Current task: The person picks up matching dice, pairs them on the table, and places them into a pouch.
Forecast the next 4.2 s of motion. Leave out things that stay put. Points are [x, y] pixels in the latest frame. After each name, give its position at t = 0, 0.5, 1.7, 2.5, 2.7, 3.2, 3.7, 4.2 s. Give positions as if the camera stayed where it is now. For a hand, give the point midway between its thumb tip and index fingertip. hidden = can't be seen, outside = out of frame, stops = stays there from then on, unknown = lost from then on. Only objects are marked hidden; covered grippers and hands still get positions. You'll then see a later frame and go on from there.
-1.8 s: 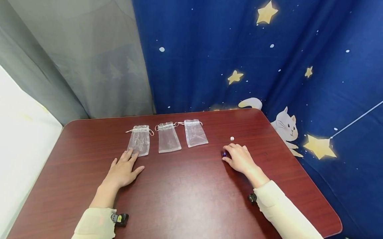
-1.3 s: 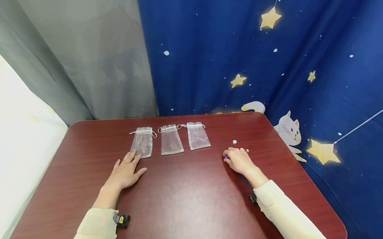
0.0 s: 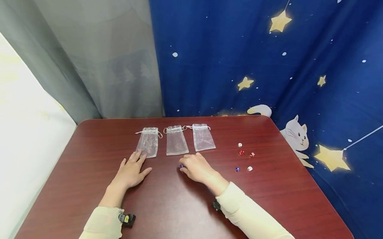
blue die: [181, 166] [170, 172] stops
blue die: [238, 169] [238, 169] [238, 169] [238, 169] [238, 169] [238, 169] [236, 167] [219, 163]
right hand: [177, 169] [166, 174] [189, 167] [221, 163] [227, 165] [234, 170] [232, 169] [214, 165]

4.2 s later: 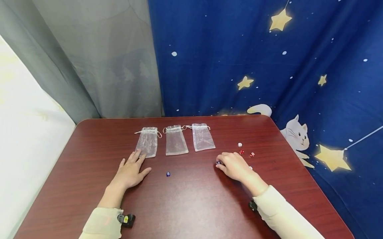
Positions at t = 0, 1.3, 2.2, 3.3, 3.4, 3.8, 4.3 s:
blue die: [218, 163] [182, 173] stops
sheer white drawstring pouch: [147, 142] [147, 142] [147, 142] [146, 139] [146, 137] [158, 129] [171, 135]
right hand: [214, 165] [179, 176] [177, 168] [178, 148] [178, 147] [177, 145] [177, 137]

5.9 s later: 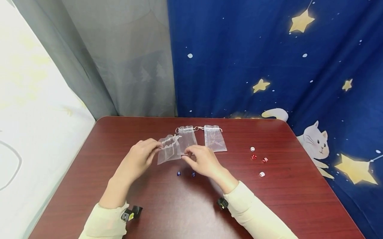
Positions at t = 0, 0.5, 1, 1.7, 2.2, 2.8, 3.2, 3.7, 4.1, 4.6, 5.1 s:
blue die: [179, 173] [179, 173] [179, 163] [178, 148] [171, 145] [169, 161] stops
right hand: [180, 157] [175, 173] [173, 175] [171, 151] [165, 147] [176, 145] [188, 154] [191, 164] [191, 171] [190, 174] [186, 175]

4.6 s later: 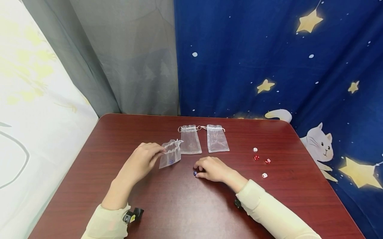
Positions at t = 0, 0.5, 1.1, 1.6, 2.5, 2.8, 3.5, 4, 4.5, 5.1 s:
blue die: [196, 173] [192, 172] [193, 160] [184, 144] hidden hidden hidden hidden hidden hidden
sheer white drawstring pouch: [171, 153] [171, 154] [171, 155] [174, 155] [175, 155] [172, 154] [154, 151] [155, 147] stops
left hand: [160, 153] [161, 154] [161, 155] [164, 154] [163, 152] [153, 146] [125, 143] [130, 126] [152, 140] [169, 148]
right hand: [192, 174] [188, 174] [187, 163] [177, 147] [181, 150] [184, 145] [179, 141] [170, 133] [177, 138] [193, 141]

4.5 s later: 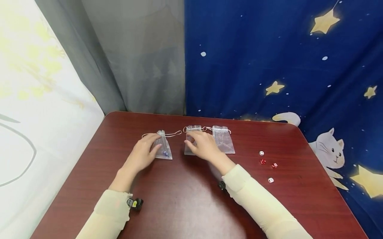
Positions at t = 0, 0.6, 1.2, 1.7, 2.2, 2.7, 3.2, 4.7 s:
red die: [263, 162] [263, 162] [263, 162] [263, 162] [263, 162] [263, 162] [263, 162] [252, 157]
left hand: [157, 140] [174, 148] [188, 158] [190, 160] stops
right hand: [182, 138] [199, 143] [217, 148] [229, 150] [241, 154] [256, 156] [260, 160] [247, 159]

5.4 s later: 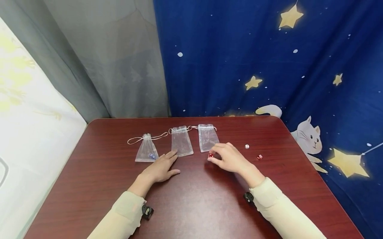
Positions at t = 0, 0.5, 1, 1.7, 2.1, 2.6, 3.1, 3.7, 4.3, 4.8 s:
red die: [211, 155] [187, 173] [183, 177] stops
red die: [260, 157] [260, 157] [260, 157] [260, 157] [260, 157] [260, 157] [260, 157] [260, 157] [258, 155] [244, 150]
right hand: [206, 158] [183, 175] [179, 180] [184, 174] [203, 163] [230, 154] [247, 150] [253, 157] [252, 157] [240, 152]

